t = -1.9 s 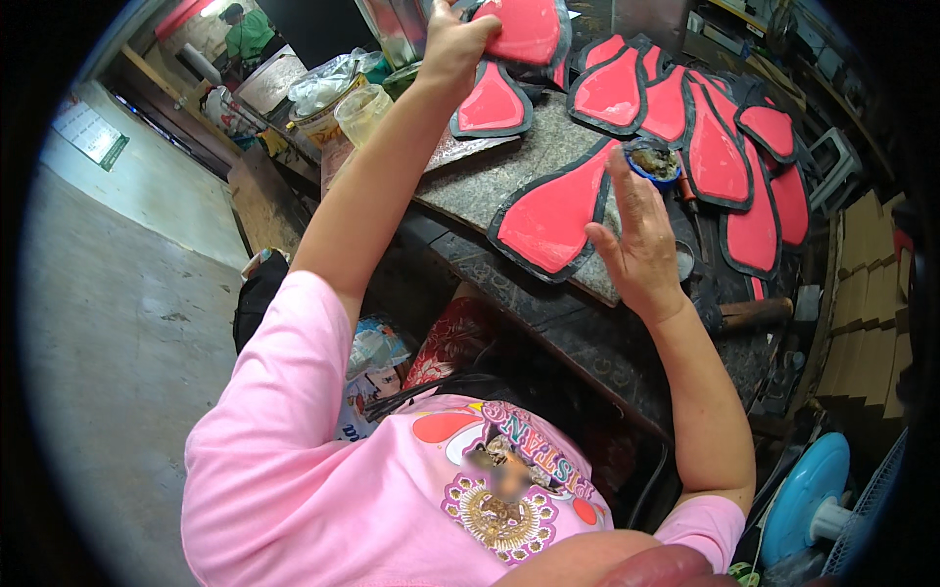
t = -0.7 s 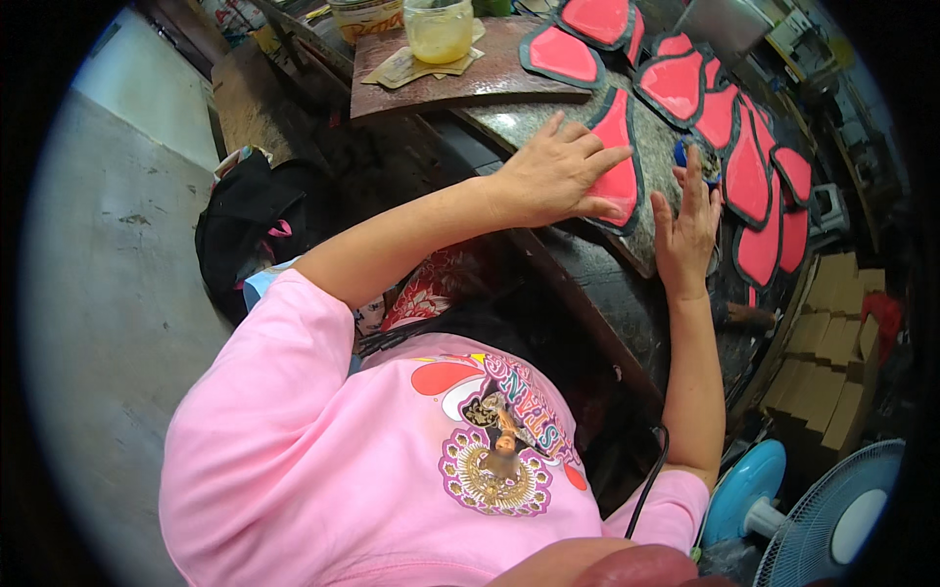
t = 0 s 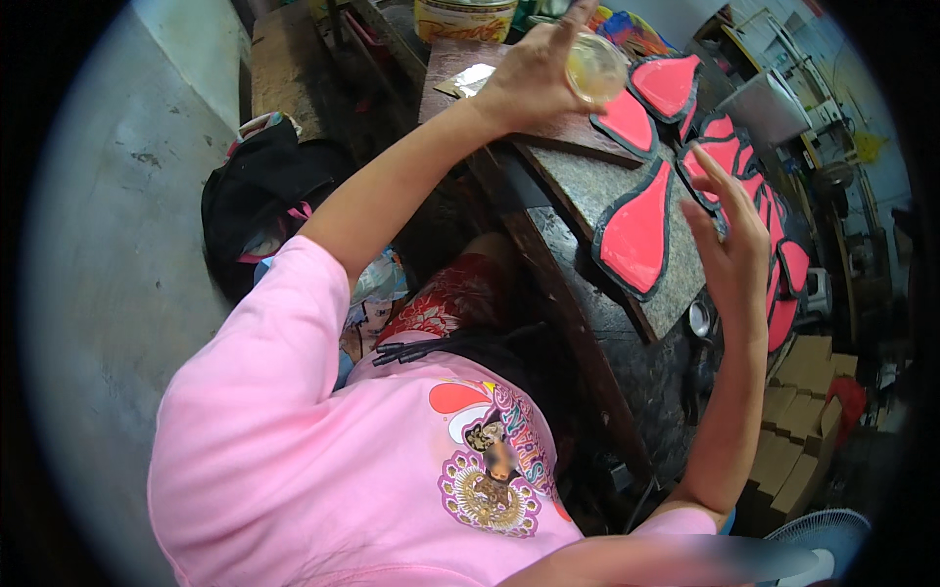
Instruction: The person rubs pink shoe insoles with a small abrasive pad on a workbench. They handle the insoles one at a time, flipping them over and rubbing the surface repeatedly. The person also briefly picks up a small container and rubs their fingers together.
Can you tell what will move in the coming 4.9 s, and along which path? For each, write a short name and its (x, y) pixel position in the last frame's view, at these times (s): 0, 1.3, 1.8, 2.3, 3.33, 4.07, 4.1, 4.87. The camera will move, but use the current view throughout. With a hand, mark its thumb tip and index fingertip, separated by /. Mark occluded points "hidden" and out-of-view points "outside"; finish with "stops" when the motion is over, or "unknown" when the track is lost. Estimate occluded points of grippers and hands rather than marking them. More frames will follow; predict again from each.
clear glue jar: (593, 70) (548, 81) stops
left hand: (613, 104)/(593, 3) (624, 199)/(642, 157) (617, 234)/(630, 212) (615, 230)/(633, 209) (620, 227)/(639, 206) (621, 236)/(639, 213) (620, 235)/(639, 212) (641, 247)/(665, 196)
right hand: (678, 203)/(694, 146) (784, 227)/(757, 211) (700, 172)/(686, 170) (675, 220)/(669, 208) (634, 282)/(669, 254) (655, 194)/(676, 168) (651, 196)/(674, 168) (665, 298)/(674, 282)

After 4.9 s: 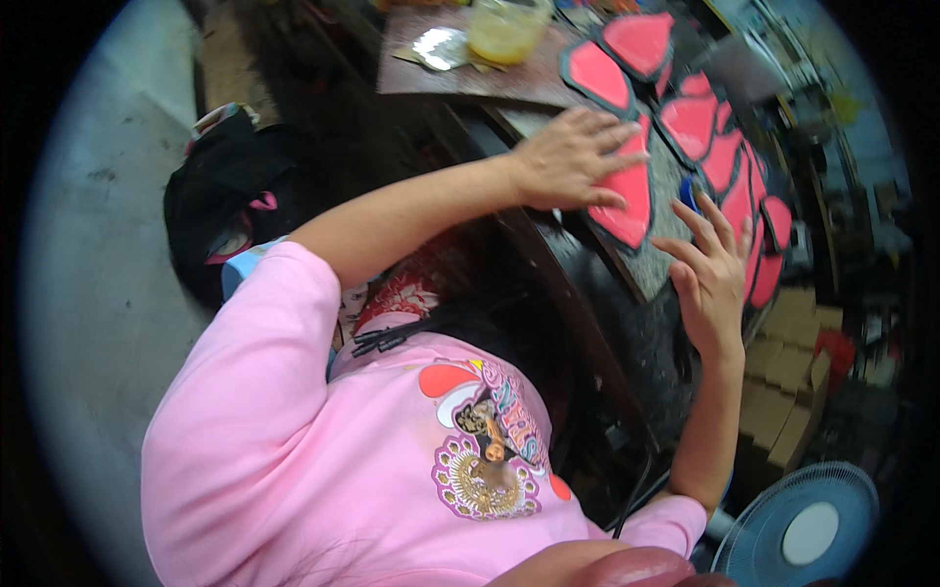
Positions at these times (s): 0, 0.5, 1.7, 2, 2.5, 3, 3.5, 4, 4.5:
clear glue jar: (505, 29) (522, 15) hidden hidden hidden hidden hidden hidden hidden
long pink insole with black edge: (624, 194) (624, 194) (624, 194) (624, 194) (629, 195) (642, 201) (638, 186) (636, 174) (640, 197)
left hand: (624, 207)/(646, 154) (546, 46)/outside (508, 12)/outside (570, 106)/(591, 62) (592, 196)/(609, 171) (621, 194)/(623, 172) (618, 140)/(618, 116) (615, 144)/(618, 116) (608, 167)/(613, 150)
right hand: (654, 260)/(661, 243) (642, 186)/(660, 116) (737, 214)/(718, 191) (735, 219)/(719, 192) (616, 283)/(641, 248) (624, 277)/(650, 235) (592, 247)/(607, 204) (596, 231)/(606, 184) (627, 275)/(664, 240)

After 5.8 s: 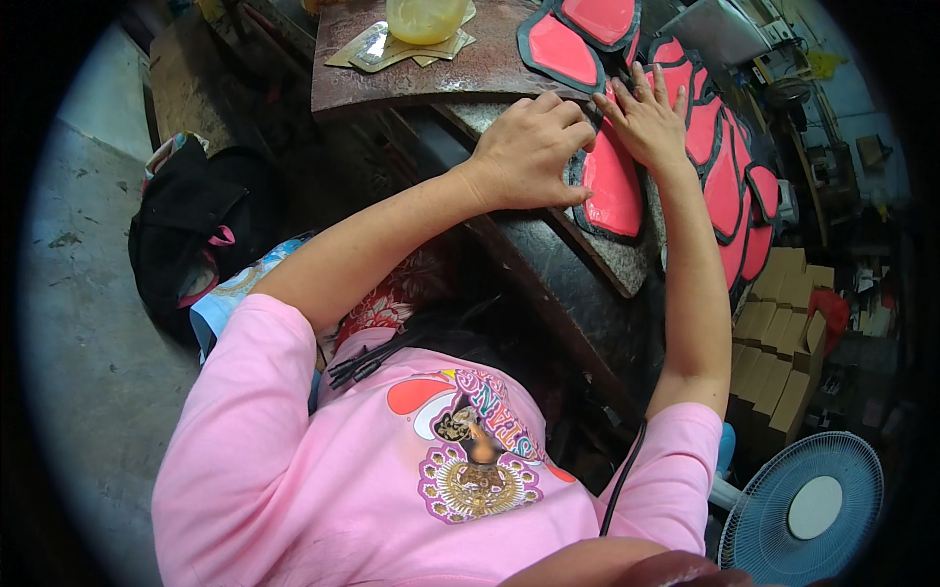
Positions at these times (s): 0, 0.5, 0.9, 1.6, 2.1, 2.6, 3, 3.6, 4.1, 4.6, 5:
clear glue jar: (426, 16) (426, 16) (426, 16) (426, 16) (426, 16) (426, 16) (426, 16) (426, 16) (426, 16) outside (590, 74)
left hand: (584, 186)/(582, 146) (581, 162)/(586, 102) (579, 143)/(567, 67) (567, 128)/(575, 71) (561, 124)/(578, 84) (593, 197)/(594, 178) (594, 208)/(593, 185) (593, 201)/(593, 178) (607, 203)/(629, 139) (474, 21)/outside (550, 85)/(598, 37)
right hand: (596, 107)/(614, 76) (604, 116)/(610, 85) (608, 126)/(601, 98) (590, 198)/(581, 169) (588, 142)/(589, 110) (619, 120)/(613, 93) (606, 120)/(620, 88) (621, 235)/(649, 185) (652, 246)/(628, 224) (587, 144)/(573, 50) (564, 161)/(583, 99)

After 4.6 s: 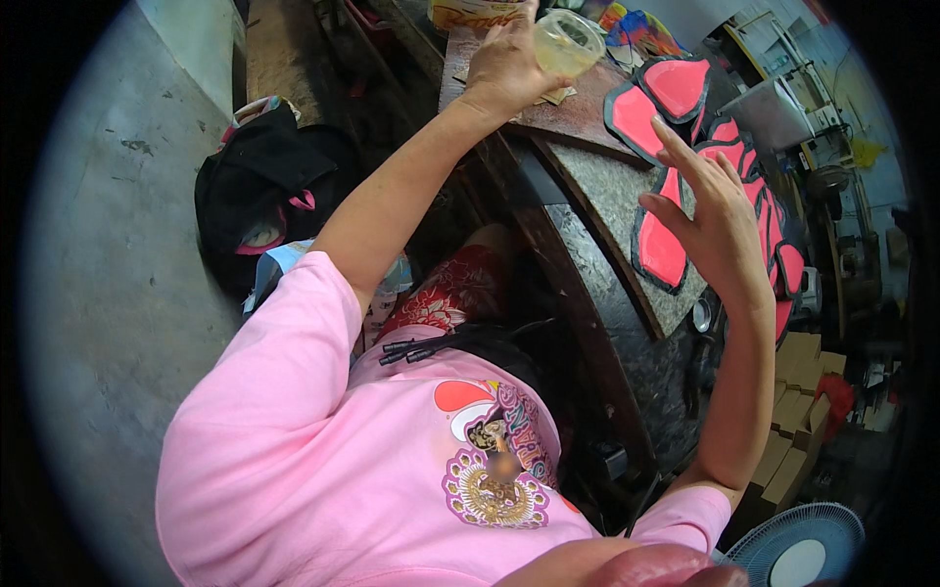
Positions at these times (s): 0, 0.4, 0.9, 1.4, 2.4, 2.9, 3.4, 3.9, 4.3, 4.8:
clear glue jar: (564, 47) (662, 141) (576, 71) (571, 70) (562, 76) (645, 162) (714, 305) (661, 169) (644, 168) (640, 174)
small round metal cap: (702, 314) (702, 314) (702, 314) (702, 314) (702, 314) (718, 318) (760, 356) (717, 309) (730, 321) (745, 296)
left hand: (574, 75)/(534, 6) (629, 144)/(676, 112) (567, 97)/(545, 21) (563, 100)/(537, 23) (569, 96)/(535, 22) (642, 192)/(642, 106) (681, 324)/(748, 278) (648, 207)/(664, 123) (639, 214)/(650, 128) (631, 214)/(641, 121)
right hand: (651, 198)/(655, 119) (631, 209)/(652, 161) (717, 198)/(721, 181) (668, 206)/(685, 184) (708, 251)/(705, 259) (698, 315)/(729, 278) (735, 348)/(790, 300) (708, 308)/(739, 281) (721, 327)/(743, 304) (739, 303)/(759, 278)

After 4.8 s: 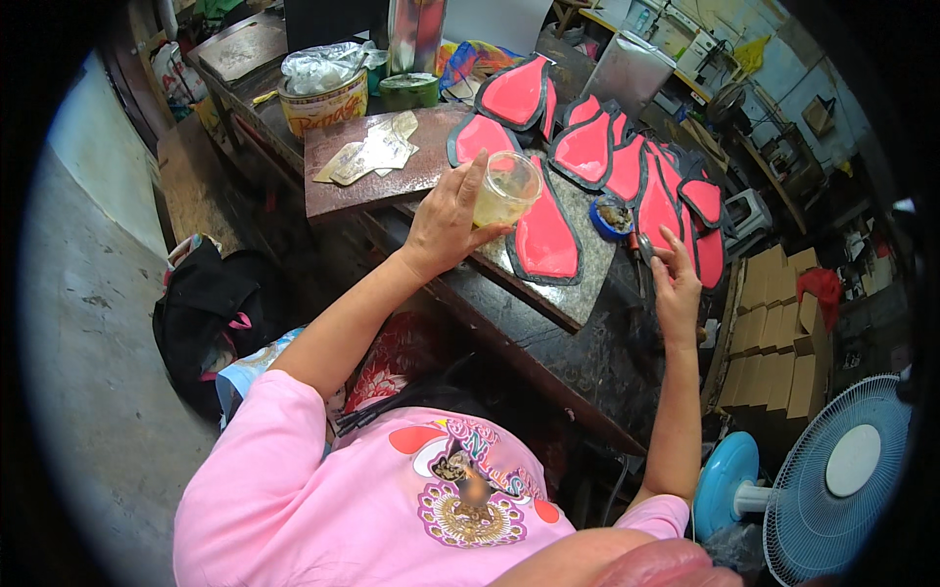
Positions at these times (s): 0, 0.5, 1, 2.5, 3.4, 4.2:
clear glue jar: (504, 192) (493, 194) (493, 195) (486, 189) (475, 207) (483, 218)
small round metal cap: (646, 249) (659, 210) (668, 174) (658, 250) (669, 265) (662, 46)
left hand: (509, 231)/(479, 147) (492, 231)/(464, 163) (481, 232)/(463, 170) (468, 216)/(449, 158) (460, 245)/(441, 177) (472, 257)/(454, 187)
right hand: (656, 258)/(664, 226) (671, 234)/(666, 199) (678, 200)/(674, 163) (665, 256)/(662, 238) (675, 280)/(677, 262) (671, 50)/(670, 41)

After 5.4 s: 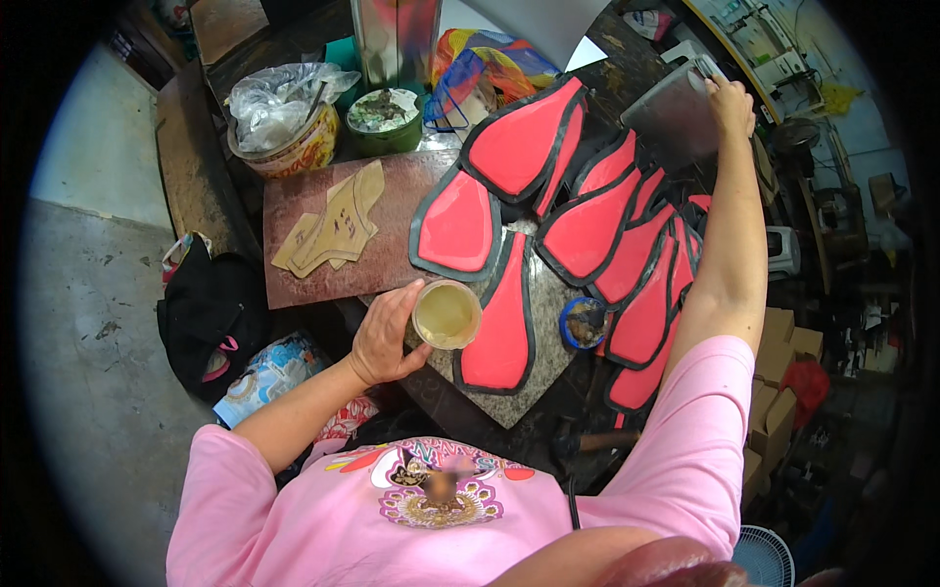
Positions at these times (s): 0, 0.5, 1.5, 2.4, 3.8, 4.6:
clear glue jar: (445, 316) (447, 307) (457, 279) (458, 263) (457, 261) (453, 257)
left hand: (430, 343)/(415, 288) (421, 330)/(414, 278) (424, 289)/(413, 245) (424, 271)/(415, 235) (421, 270)/(418, 236) (417, 268)/(416, 236)
right hand: (706, 79)/(714, 77) (710, 59)/(735, 50) outside/(567, 576) outside outside outside

